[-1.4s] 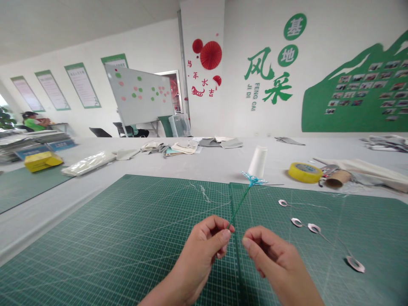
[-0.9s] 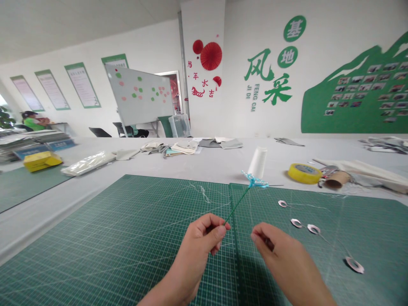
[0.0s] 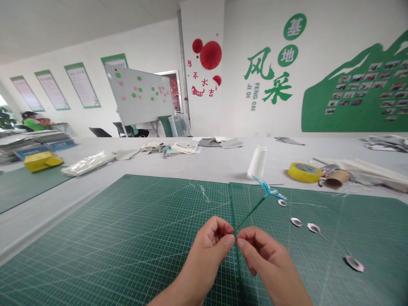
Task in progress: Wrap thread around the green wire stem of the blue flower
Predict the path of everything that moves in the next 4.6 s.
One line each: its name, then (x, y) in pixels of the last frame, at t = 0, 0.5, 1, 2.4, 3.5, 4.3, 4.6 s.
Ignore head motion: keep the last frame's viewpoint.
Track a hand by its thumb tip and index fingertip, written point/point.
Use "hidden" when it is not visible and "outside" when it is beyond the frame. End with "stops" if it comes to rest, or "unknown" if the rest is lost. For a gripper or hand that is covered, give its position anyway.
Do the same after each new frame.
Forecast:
blue flower with green wire stem: (256, 207) (261, 209) (270, 216) (270, 214) (266, 211) stops
left hand: (236, 236)/(231, 234) (237, 239)/(232, 240) (238, 241)/(234, 245) (239, 244)/(237, 246) (240, 243)/(234, 246) (240, 237)/(238, 253) (241, 238)/(240, 254)

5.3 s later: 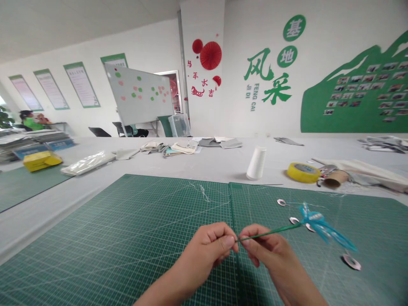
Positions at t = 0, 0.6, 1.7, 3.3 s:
blue flower with green wire stem: (288, 228) (290, 237) (304, 252) (282, 227)
left hand: (236, 238)/(236, 252) (240, 245)/(238, 259) (246, 255)/(252, 272) (237, 237)/(240, 252)
right hand: (240, 235)/(240, 244) (239, 237)/(241, 249) (243, 256)/(241, 263) (300, 292)/(293, 304)

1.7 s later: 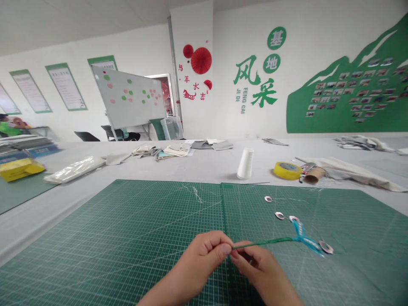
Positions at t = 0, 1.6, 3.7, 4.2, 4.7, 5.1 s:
blue flower with green wire stem: (282, 241) (263, 220) (263, 223) (266, 226) (267, 228) (264, 224)
thin green thread: hidden (359, 291) (359, 291) (359, 291) (359, 291) (344, 281)
left hand: (233, 247)/(238, 262) (225, 233)/(228, 246) (222, 232)/(225, 247) (224, 236)/(228, 251) (226, 237)/(229, 252) (223, 234)/(226, 251)
right hand: (232, 250)/(231, 257) (282, 278)/(277, 289) (280, 291)/(274, 302) unknown

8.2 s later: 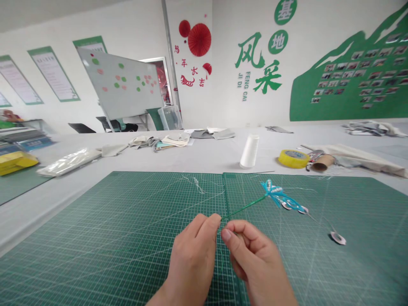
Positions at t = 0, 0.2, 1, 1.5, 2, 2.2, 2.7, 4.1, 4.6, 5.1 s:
blue flower with green wire stem: (256, 201) (257, 200) (255, 196) (244, 191) (244, 190) (242, 189) (260, 203) (224, 272) (235, 235) (243, 211)
thin green thread: (224, 226) (222, 230) (225, 225) (224, 226) (223, 228) (223, 229) (226, 234) (212, 268) (219, 245) (224, 228)
left hand: (211, 227)/(221, 220) (211, 227)/(222, 223) (217, 217)/(216, 231) (217, 215)/(214, 225) (219, 218)/(214, 226) (221, 218)/(212, 229) (223, 223)/(217, 234) (197, 269)/(187, 293) unknown
right hand: (222, 226)/(222, 238) (220, 233)/(219, 244) (224, 226)/(225, 237) (223, 226)/(225, 240) (222, 229)/(225, 242) (223, 229)/(226, 242) (228, 233)/(234, 245) unknown

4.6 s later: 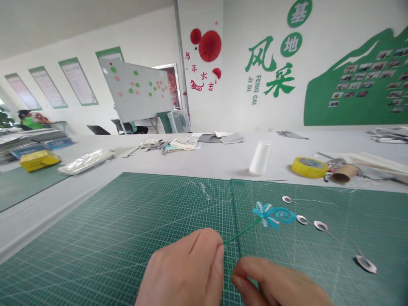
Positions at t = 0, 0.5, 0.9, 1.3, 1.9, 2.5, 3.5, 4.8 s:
blue flower with green wire stem: (245, 252) (253, 225) (271, 303) (264, 200) (282, 207) (282, 209) (281, 207) (255, 193)
thin green thread: (229, 263) (233, 244) (264, 226) (271, 216) (273, 278) (269, 278) (268, 278) (265, 239)

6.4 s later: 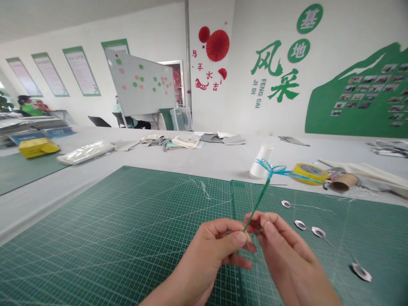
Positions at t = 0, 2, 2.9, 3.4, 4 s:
blue flower with green wire stem: (263, 192) (276, 203) (289, 218) (290, 217) (304, 242)
thin green thread: (256, 232) (242, 237) (243, 238) (243, 238) (249, 239)
left hand: (250, 234)/(253, 239) (237, 221)/(235, 234) (239, 223)/(232, 236) (243, 229)/(236, 238) (243, 237)/(247, 248)
right hand: (265, 220)/(256, 222) (244, 245)/(244, 256) (245, 244)/(242, 253) (244, 245)/(241, 255) (262, 251)/(247, 239)

